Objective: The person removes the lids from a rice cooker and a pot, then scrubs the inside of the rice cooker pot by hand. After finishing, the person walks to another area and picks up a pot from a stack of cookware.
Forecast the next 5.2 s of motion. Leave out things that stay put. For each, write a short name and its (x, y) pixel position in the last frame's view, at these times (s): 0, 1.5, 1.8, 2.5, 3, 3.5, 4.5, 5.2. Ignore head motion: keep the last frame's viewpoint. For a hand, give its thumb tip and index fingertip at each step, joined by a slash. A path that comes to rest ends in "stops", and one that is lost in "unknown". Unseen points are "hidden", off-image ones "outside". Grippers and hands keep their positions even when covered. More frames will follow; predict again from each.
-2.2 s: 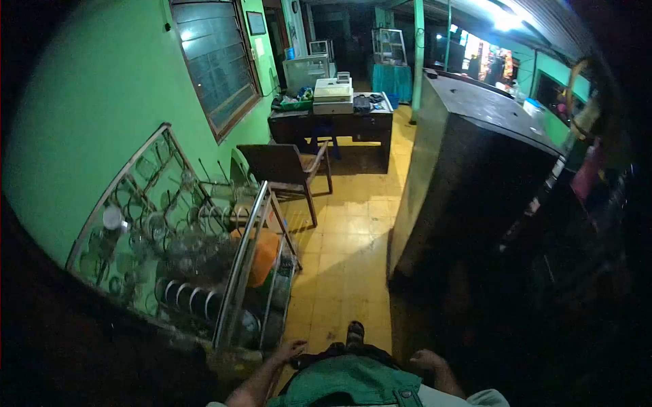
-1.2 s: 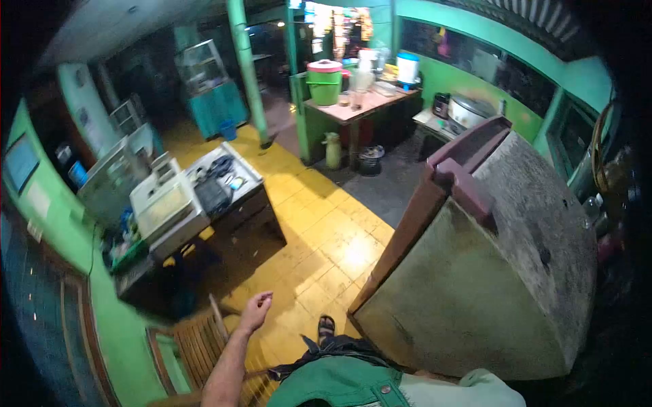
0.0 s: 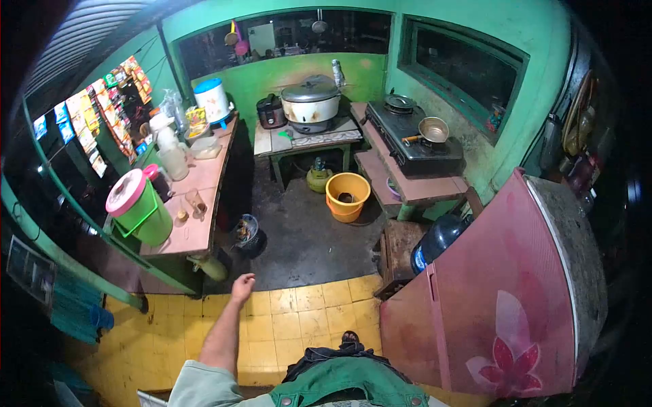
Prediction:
left hand: (255, 281)/(255, 278) (354, 315)/(356, 314) (393, 397)/(393, 399) unknown
right hand: (398, 361)/(399, 363) outside outside outside outside outside (291, 241)/(294, 245) (304, 110)/(305, 116)

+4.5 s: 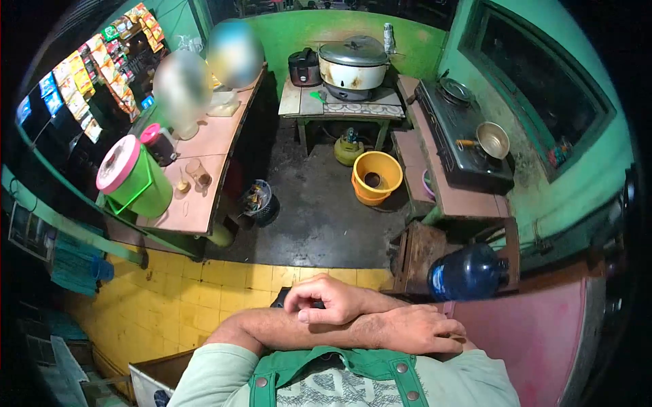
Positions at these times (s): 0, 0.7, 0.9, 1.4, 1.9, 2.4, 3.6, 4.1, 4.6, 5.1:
small round pot lid: (455, 90) (455, 90) (455, 90) (461, 97) (459, 109) (458, 123) stops
large metal rice cooker lid: (354, 51) (354, 51) (354, 51) (354, 51) (354, 51) (355, 58) (457, 97) (453, 106) (447, 91) (447, 91)
left hand: (436, 354)/(463, 347) (374, 100)/(386, 99) (343, 74)/(347, 72) (331, 56)/(331, 55) (352, 42)/(349, 40) (357, 47)/(355, 45) (463, 85)/(466, 82) (466, 95)/(467, 93) (393, 64)/(397, 70) (327, 47)/(327, 44)
right hand: (299, 316)/(302, 314) (346, 82)/(347, 90) (415, 78)/(413, 78) (460, 96)/(464, 94) (462, 106)/(464, 106) (456, 119)/(462, 121) (451, 117)/(463, 117) (451, 117)/(463, 119) (456, 119)/(466, 120) (361, 53)/(363, 53)

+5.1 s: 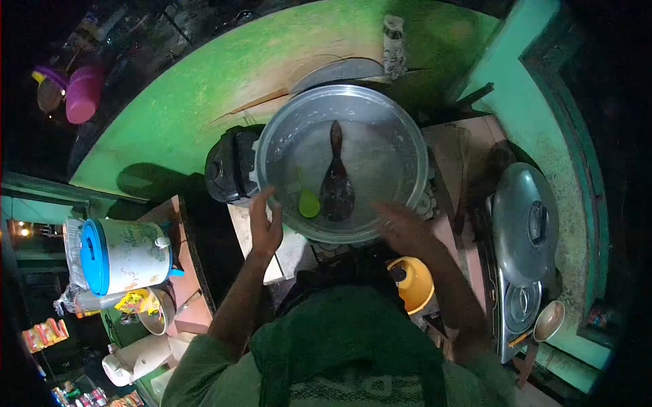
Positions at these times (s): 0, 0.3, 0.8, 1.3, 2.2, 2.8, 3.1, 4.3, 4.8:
small dark scouring pad: hidden hidden hidden hidden hidden (333, 176) (303, 167) hidden hidden
left hand: (280, 204)/(276, 190) (286, 187)/(277, 167) (281, 188)/(278, 167) (282, 178)/(277, 157) (281, 173)/(283, 155) (269, 170)/(270, 150) (266, 169)/(259, 147) (261, 165)/(254, 151) (260, 168)/(254, 153)
right hand: (385, 228)/(384, 208) (327, 202)/(323, 179) (334, 179)/(327, 163) (319, 219)/(317, 211) (296, 244)/(299, 226) (338, 179)/(340, 173) (318, 177)/(314, 165) (288, 162)/(292, 155) (343, 239)/(345, 239)

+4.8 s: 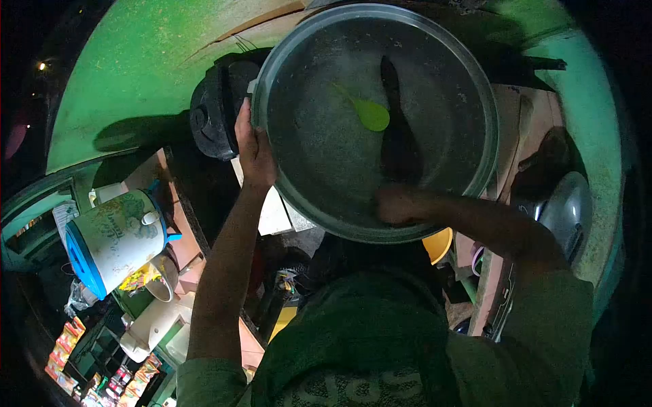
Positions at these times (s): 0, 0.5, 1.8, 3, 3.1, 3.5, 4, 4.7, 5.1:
small dark scouring pad: hidden hidden (351, 198) hidden hidden hidden (344, 28) (275, 137) (315, 40)
right hand: (369, 215)/(371, 211) (358, 207)/(357, 203) (340, 196)/(340, 193) (304, 154)/(301, 152) (289, 103)/(285, 105) (339, 49)/(336, 50) (342, 19)/(333, 21) (273, 140)/(277, 121) (295, 54)/(300, 55)

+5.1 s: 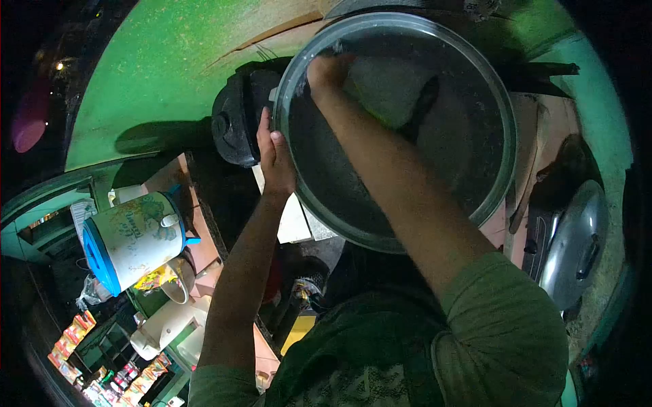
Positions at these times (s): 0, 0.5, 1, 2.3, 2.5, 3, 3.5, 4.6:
small dark scouring pad: (334, 50) (343, 39) hidden (468, 174) (413, 222) (382, 219) hidden (388, 221)
right hand: (316, 64)/(321, 65) (334, 52)/(339, 53) (321, 99)/(318, 88) (465, 191)/(461, 182) (420, 217)/(420, 211) (400, 222)/(392, 211) (336, 168)/(338, 165) (416, 233)/(411, 223)

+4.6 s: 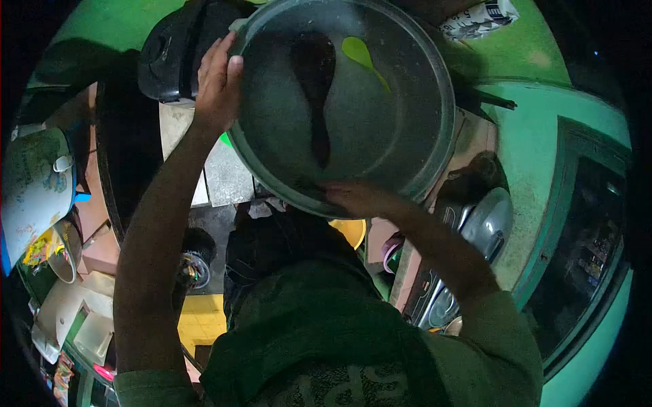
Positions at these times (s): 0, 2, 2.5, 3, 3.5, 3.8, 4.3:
small dark scouring pad: (310, 187) hidden hidden hidden (392, 39) (382, 19) hidden
right hand: (341, 202)/(334, 192) (275, 44)/(276, 46) (310, 12)/(315, 14) (359, 32)/(353, 34) (391, 40)/(389, 37) (375, 11)/(392, 18) (377, 16)/(384, 17)

